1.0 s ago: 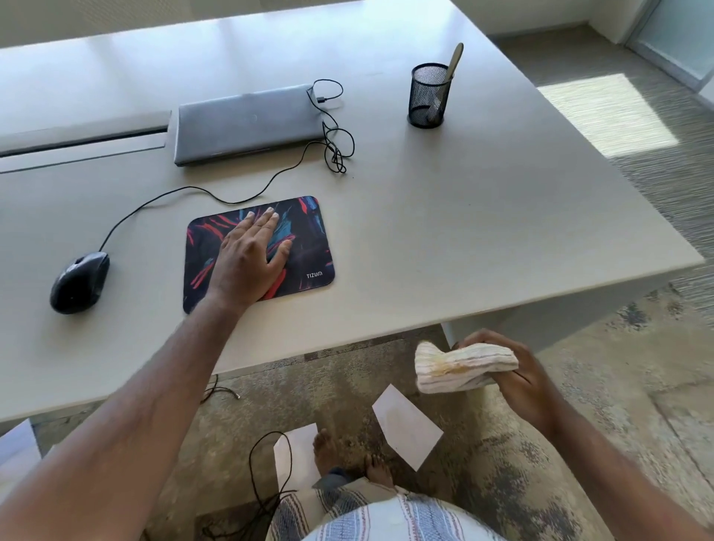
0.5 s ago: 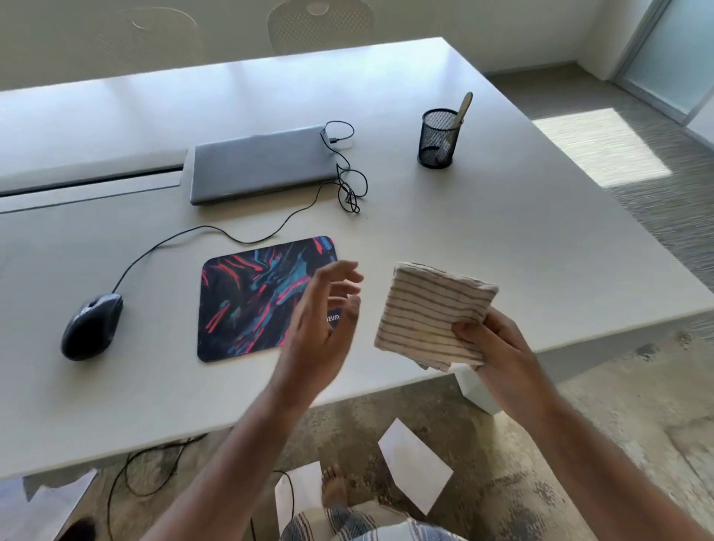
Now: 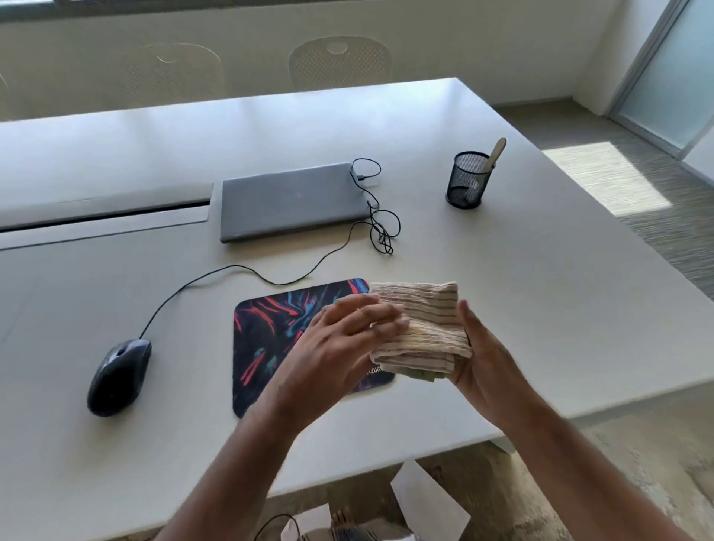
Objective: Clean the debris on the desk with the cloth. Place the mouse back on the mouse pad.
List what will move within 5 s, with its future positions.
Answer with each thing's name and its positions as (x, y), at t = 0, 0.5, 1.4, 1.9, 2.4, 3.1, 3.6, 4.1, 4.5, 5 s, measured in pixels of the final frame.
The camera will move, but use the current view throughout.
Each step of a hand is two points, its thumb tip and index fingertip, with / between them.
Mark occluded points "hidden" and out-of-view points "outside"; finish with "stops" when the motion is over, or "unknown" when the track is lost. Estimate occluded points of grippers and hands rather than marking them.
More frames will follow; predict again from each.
striped cloth: (416, 330) (356, 296) (385, 304) (379, 274) (415, 270) (532, 282) (532, 294) (536, 288) stops
left hand: (387, 351)/(399, 315) (323, 258)/(329, 252) (378, 306)/(366, 260) (371, 275)/(367, 262) (406, 271)/(398, 261) (528, 298)/(500, 256) (542, 310)/(516, 270) (500, 293)/(493, 251) (346, 305)/(339, 273) (255, 347)/(235, 335)
right hand: (458, 301)/(412, 305) (379, 324)/(372, 305) (376, 293)/(372, 279) (378, 264)/(396, 234) (427, 257)/(431, 250) (527, 267)/(535, 262) (534, 282)/(524, 258) (529, 273)/(534, 236) (416, 295)/(421, 281) (373, 326)/(386, 317)

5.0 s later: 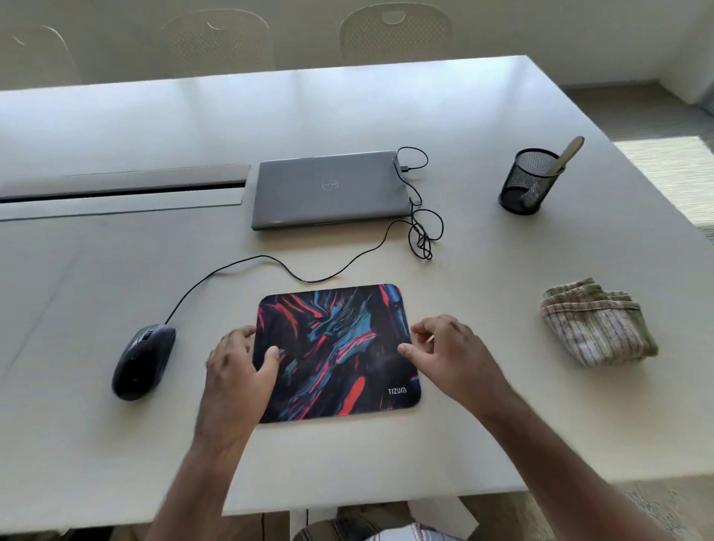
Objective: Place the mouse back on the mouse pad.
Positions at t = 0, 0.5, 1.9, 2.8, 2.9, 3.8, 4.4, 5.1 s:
black mouse pad with red and blue pattern: (336, 352) (333, 354) (398, 344) stops
black wired mouse: (144, 361) (144, 361) (144, 361) (140, 358) (143, 357) (297, 323) (388, 326) (399, 328)
left hand: (275, 351)/(257, 334) (261, 343)/(247, 327) (316, 327)/(295, 302) (169, 358)/(123, 347) (170, 358)/(125, 348) (334, 319)/(280, 294) (423, 326)/(370, 305) (431, 331)/(370, 294)
right hand: (401, 343)/(416, 333) (398, 339)/(408, 328) (478, 322)/(479, 309) (475, 315)/(479, 280) (477, 318)/(480, 280) (478, 317)/(481, 278) (452, 312)/(448, 283) (436, 327)/(415, 309)

